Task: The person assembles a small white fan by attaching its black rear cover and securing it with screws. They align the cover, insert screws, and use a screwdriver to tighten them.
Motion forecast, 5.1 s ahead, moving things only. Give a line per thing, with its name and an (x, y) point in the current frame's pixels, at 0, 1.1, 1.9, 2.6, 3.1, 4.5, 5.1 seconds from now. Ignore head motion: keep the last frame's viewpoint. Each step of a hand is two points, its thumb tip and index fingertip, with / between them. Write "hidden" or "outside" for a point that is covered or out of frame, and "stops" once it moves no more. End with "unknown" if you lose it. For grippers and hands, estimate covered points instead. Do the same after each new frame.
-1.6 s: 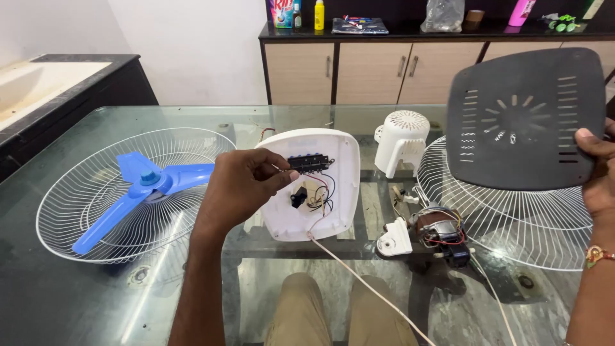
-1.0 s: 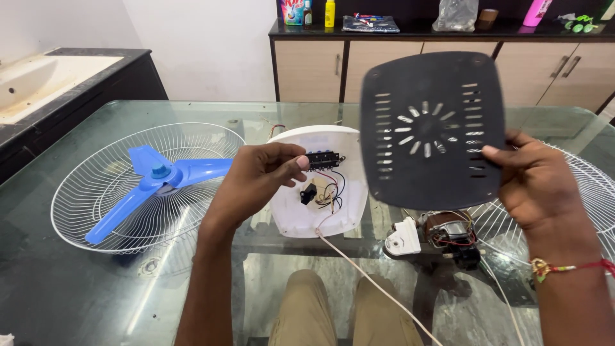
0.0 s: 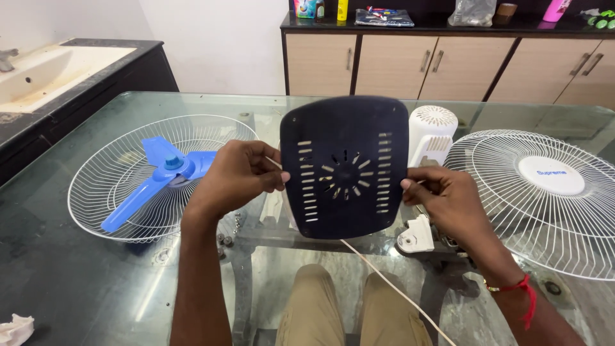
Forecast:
black vented cover: (344, 168) (339, 191) (334, 183) (334, 182) stops
left hand: (288, 178)/(284, 167) (284, 200)/(278, 195) (284, 190)/(278, 181) (283, 186)/(277, 179) (283, 185)/(276, 175) (285, 165)/(290, 125) (286, 161)/(292, 127)
right hand: (405, 184)/(401, 177) (387, 202)/(389, 188) (386, 194)/(387, 180) (386, 173)/(391, 166) (386, 168)/(387, 153) (379, 152)/(378, 126) (377, 149)/(378, 125)

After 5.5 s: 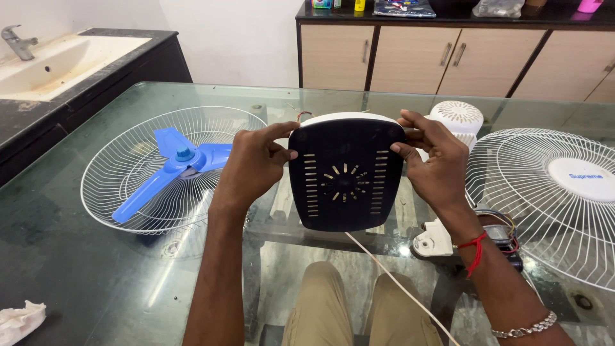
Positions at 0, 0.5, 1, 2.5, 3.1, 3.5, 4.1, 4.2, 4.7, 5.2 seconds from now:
left hand: (292, 154)/(298, 126) (311, 138)/(300, 123) (310, 137)/(302, 126) (294, 170)/(279, 141) (284, 166)/(286, 167) (289, 166)/(283, 169) (293, 162)/(283, 158) (293, 161)/(282, 159) (293, 158)/(284, 161) (298, 158)/(287, 161)
right hand: (394, 144)/(401, 110) (390, 140)/(395, 121) (379, 140)/(393, 121) (385, 157)/(399, 129) (384, 163)/(394, 137) (382, 163)/(392, 135) (390, 153)/(396, 133) stops

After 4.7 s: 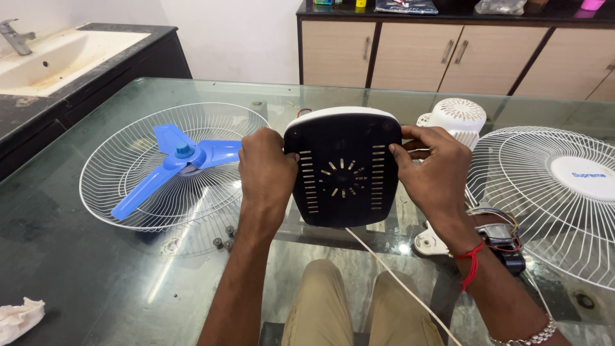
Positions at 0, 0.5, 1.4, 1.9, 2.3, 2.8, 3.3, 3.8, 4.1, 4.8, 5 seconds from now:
left hand: (294, 156)/(285, 159) (299, 155)/(288, 159) (293, 145)/(286, 141) (293, 144)/(284, 140) (294, 146)/(284, 144) (295, 146)/(300, 121) (306, 147)/(309, 114) (355, 127)/(308, 123) (360, 125)/(304, 122) (301, 128)/(310, 114) (298, 150)/(308, 142)
right hand: (392, 148)/(400, 129) (394, 149)/(401, 133) (395, 144)/(399, 129) (395, 143)/(403, 128) (398, 143)/(405, 129) (390, 141)/(398, 120) (389, 142)/(393, 113) (365, 129)/(404, 125) (369, 126)/(401, 130) (404, 132)/(399, 120) (402, 149)/(397, 126)

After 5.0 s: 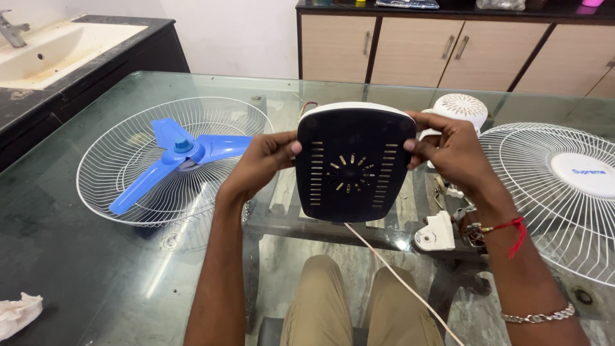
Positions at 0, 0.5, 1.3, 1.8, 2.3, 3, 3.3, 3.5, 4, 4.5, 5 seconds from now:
black vented cover: (354, 166) (351, 167) (341, 165) (341, 162) (345, 160) (352, 161) (348, 166) stops
white fan base housing: (356, 106) (353, 108) (342, 104) (342, 102) (346, 102) (355, 102) (348, 106) stops
left hand: (300, 144)/(310, 136) (301, 191)/(309, 169) (317, 226)/(316, 190) (332, 217)/(323, 186) (337, 214)/(315, 167) (322, 181)/(300, 163) (263, 161)/(270, 176) (271, 162)/(270, 158) (278, 156)/(274, 154) (252, 200)/(249, 192) (223, 209)/(226, 207)
right hand: (404, 144)/(400, 120) (398, 181)/(394, 165) (375, 219)/(382, 168) (351, 208)/(404, 144) (340, 212)/(394, 154) (370, 171)/(429, 133) (406, 147)/(417, 157) (410, 143)/(410, 139) (379, 169)/(400, 177) (367, 201)/(378, 195) (371, 205)/(376, 195)

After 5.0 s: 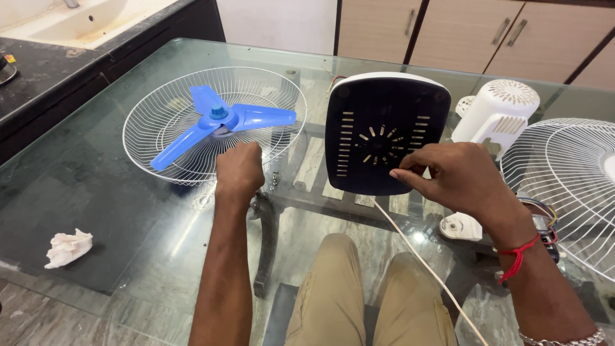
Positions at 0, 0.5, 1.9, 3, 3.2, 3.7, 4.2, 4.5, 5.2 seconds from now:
black vented cover: (384, 137) (384, 137) (384, 137) (384, 137) (380, 129) (378, 133) (368, 148) (361, 147) (357, 148)
white fan base housing: (389, 76) (389, 76) (389, 76) (389, 76) (390, 69) (386, 73) (375, 88) (393, 87) (315, 102)
black rubber foot with screw: hidden hidden (396, 125) (420, 130) (448, 109) (447, 104) (436, 109) (428, 112) (416, 109)
left hand: (250, 172)/(253, 170) (255, 178)/(258, 173) (388, 123)/(398, 112) (407, 120)/(398, 108) (378, 89)/(370, 70) (354, 89)/(356, 72) (336, 111)/(340, 87) (399, 134)/(392, 69) (405, 132)/(396, 81)
right hand: (397, 178)/(403, 168) (398, 179)/(403, 169) (398, 139)/(403, 118) (424, 139)/(423, 126) (451, 117)/(450, 106) (449, 110)/(446, 101) (441, 117)/(435, 106) (432, 120)/(428, 111) (415, 118)/(415, 106)

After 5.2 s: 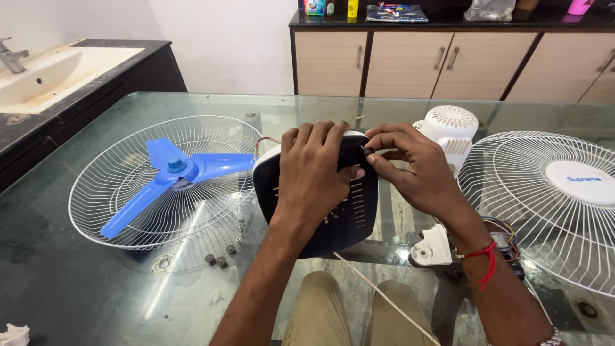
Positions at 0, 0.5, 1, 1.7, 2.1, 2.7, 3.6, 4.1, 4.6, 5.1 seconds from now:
left hand: (362, 174)/(345, 127) (360, 176)/(344, 126) (359, 175)/(344, 125) (362, 176)/(344, 126) (363, 160)/(356, 121) (367, 154)/(359, 129) (371, 153)/(363, 132) (374, 155)/(365, 132) (371, 153)/(362, 131) (369, 153)/(360, 131)
right hand: (369, 159)/(367, 148) (367, 158)/(366, 146) (366, 153)/(365, 143) (370, 151)/(375, 141) (371, 152)/(375, 143) (395, 155)/(399, 143) (488, 194)/(497, 184) (547, 271)/(550, 269) (533, 278)/(541, 282) (539, 280)/(561, 283)

